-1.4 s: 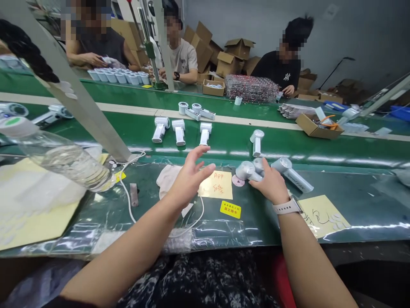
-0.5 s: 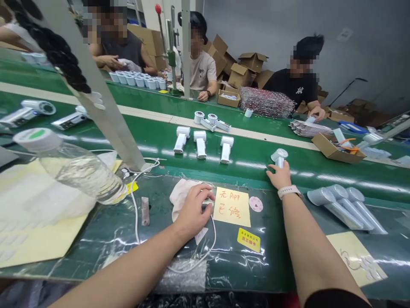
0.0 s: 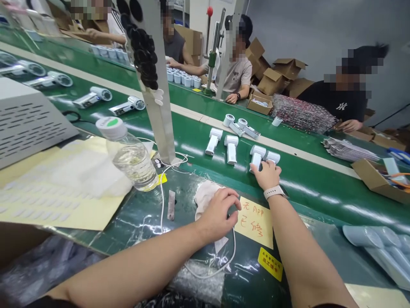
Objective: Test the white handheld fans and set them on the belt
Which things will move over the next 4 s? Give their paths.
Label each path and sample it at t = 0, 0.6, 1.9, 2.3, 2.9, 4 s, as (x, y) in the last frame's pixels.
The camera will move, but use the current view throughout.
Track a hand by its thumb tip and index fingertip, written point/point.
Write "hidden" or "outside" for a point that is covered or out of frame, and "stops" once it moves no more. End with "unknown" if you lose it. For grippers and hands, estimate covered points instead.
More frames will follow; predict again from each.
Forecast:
white handheld fan: (272, 161) (241, 189) (219, 182) (224, 186) (225, 188) (219, 182)
white handheld fan: (257, 157) (220, 219) (181, 220) (183, 247) hidden (182, 213)
white charging cable: (215, 274) (215, 274) outside (198, 303) (196, 304) (210, 284)
left hand: (232, 214)/(239, 214) (223, 190)/(240, 191) (185, 170)/(210, 190) (185, 186)/(214, 198) (188, 195)/(218, 200) (182, 166)/(208, 189)
right hand: (251, 166)/(258, 164) (231, 222)/(234, 211) (218, 233)/(214, 245) (225, 225)/(225, 243) (227, 223)/(223, 240) (226, 196)/(222, 196)

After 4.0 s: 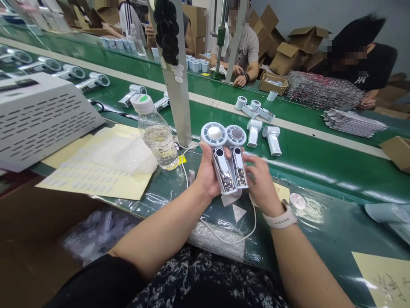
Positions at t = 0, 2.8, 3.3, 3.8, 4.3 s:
white handheld fan: (237, 154) (266, 174) (274, 174) stops
white handheld fan: (219, 155) (252, 162) (246, 159) stops
left hand: (204, 136)/(228, 160) (253, 169)/(254, 169) (255, 178)/(252, 162) (259, 180)/(249, 168) (258, 182)/(251, 165)
right hand: (242, 171)/(238, 171) (260, 191)/(254, 172) (268, 183)/(263, 179) (266, 183)/(263, 174) (265, 184)/(263, 176)

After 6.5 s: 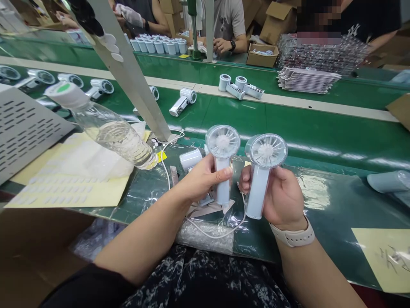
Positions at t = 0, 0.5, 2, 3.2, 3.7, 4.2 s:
white handheld fan: (262, 171) (269, 164) (284, 164) hidden hidden (280, 214)
white handheld fan: (223, 160) (231, 158) (244, 159) (155, 189) (207, 202) (247, 211)
left hand: (236, 171)/(231, 164) (231, 162)/(233, 152) (240, 182)/(229, 161) (192, 201)/(199, 178) unknown
right hand: (269, 160)/(252, 174) (281, 160)/(268, 156) (253, 174)/(264, 156) unknown

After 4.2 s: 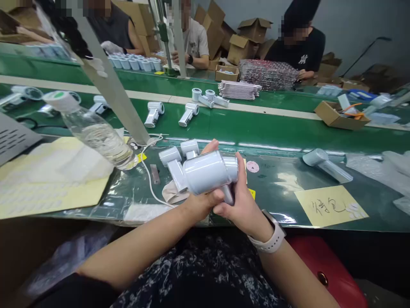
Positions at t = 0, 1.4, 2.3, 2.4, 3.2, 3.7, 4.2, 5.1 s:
white handheld fan: (190, 150) (173, 141) (167, 131) (170, 133) (172, 135) (173, 135) (167, 136) (158, 129)
white handheld fan: (189, 114) (187, 116) (180, 128) (182, 128) (183, 130) (183, 129) (182, 129) (170, 125)
white charging cable: (168, 204) (168, 204) (176, 219) (173, 213) (164, 205) (165, 209) (171, 205) (186, 199)
left hand: (224, 195)/(225, 148) (168, 123)/(177, 130) (147, 117)/(177, 132) (148, 117)/(178, 134) (151, 120)/(184, 138) (154, 124)/(184, 141) (140, 120)/(175, 138) (134, 117)/(166, 129)
right hand: (214, 203)/(235, 151) (188, 128)/(192, 129) (190, 176)/(191, 178) (187, 174)/(188, 175) (188, 161)/(194, 175) (187, 163)/(192, 177) (191, 163)/(194, 175) (205, 164)/(203, 163)

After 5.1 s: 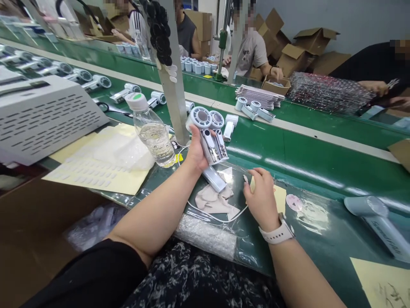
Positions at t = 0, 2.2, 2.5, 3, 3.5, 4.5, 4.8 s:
white handheld fan: (206, 134) (246, 154) (241, 148) (244, 152) stops
white handheld fan: (218, 133) (284, 159) (282, 162) (273, 166) (269, 167) (270, 169) (274, 168)
left hand: (191, 121)/(214, 137) (248, 166)/(243, 157) (252, 172)/(249, 150) (252, 173)/(245, 157) (251, 172)/(247, 156) (249, 165)/(244, 155) (250, 167)/(245, 158)
right hand: (243, 182)/(241, 181) (260, 185)/(263, 169) (266, 177)/(267, 170) (260, 178)/(262, 172) (258, 180)/(260, 172) (263, 175)/(261, 174) (267, 174)/(264, 173)

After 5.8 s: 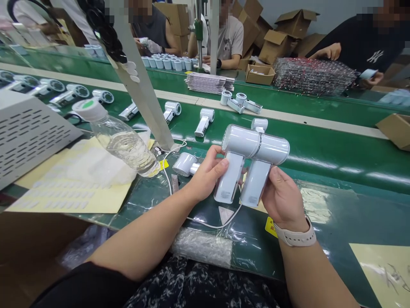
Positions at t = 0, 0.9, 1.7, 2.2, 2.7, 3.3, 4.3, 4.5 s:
white handheld fan: (234, 160) (239, 164) (241, 167) (233, 186) (176, 141) (235, 171) (235, 186) (236, 186)
white handheld fan: (263, 167) (273, 171) (270, 172) (274, 189) (374, 189) (235, 199) (258, 171) (253, 170)
left hand: (229, 160)/(227, 157) (238, 169)/(234, 156) (240, 171)/(231, 161) (238, 181)/(244, 172) (198, 159)/(206, 146) (235, 172)/(231, 147) (250, 188)/(237, 142) (249, 179)/(237, 147)
right hand: (270, 164)/(258, 163) (283, 167)/(273, 161) (272, 169)/(267, 161) (245, 195)/(262, 168) (335, 207)/(318, 181) (234, 186)/(235, 159) (257, 177)/(236, 176) (253, 169)/(236, 173)

